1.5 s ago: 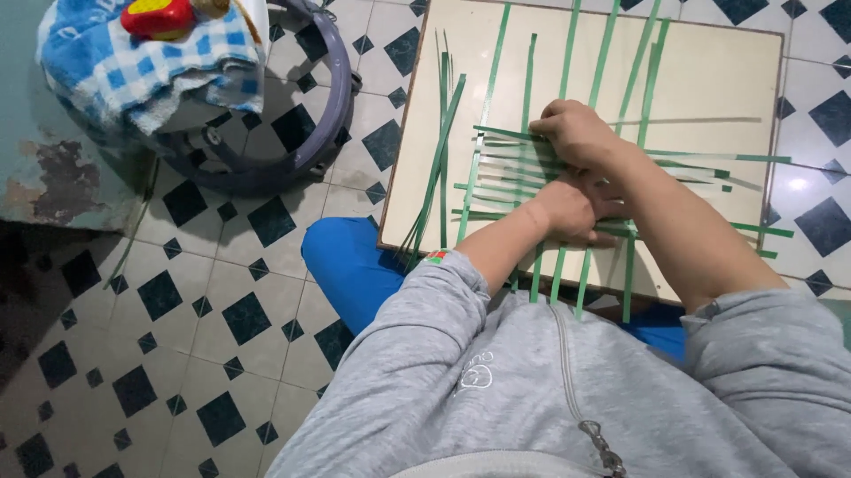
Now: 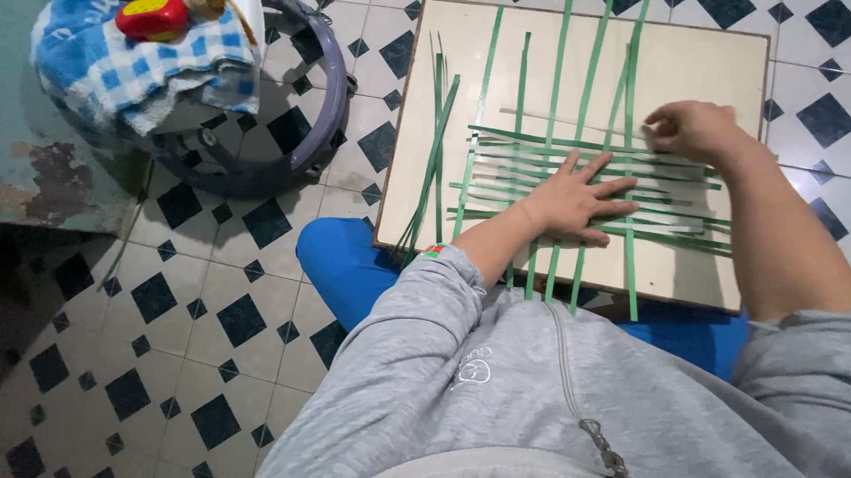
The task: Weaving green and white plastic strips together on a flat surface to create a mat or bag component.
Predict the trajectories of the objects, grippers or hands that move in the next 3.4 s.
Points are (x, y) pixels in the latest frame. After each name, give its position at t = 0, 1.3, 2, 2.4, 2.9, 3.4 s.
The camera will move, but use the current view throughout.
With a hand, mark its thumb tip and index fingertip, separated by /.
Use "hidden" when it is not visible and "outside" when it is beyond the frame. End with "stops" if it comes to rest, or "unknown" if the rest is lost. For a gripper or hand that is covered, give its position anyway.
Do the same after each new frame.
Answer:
long green plastic strip: (477, 125) (464, 158) (466, 147) (477, 147) stops
thin white plastic strip: (609, 129) (589, 125) stops
left hand: (613, 244)/(641, 205) (513, 148)/(502, 142) (456, 167)/(451, 170) (460, 171)/(460, 174) (476, 179)/(469, 178) (477, 180)/(472, 174)
right hand: (646, 137)/(648, 130) (613, 220)/(621, 181) (581, 214)/(595, 175) stops

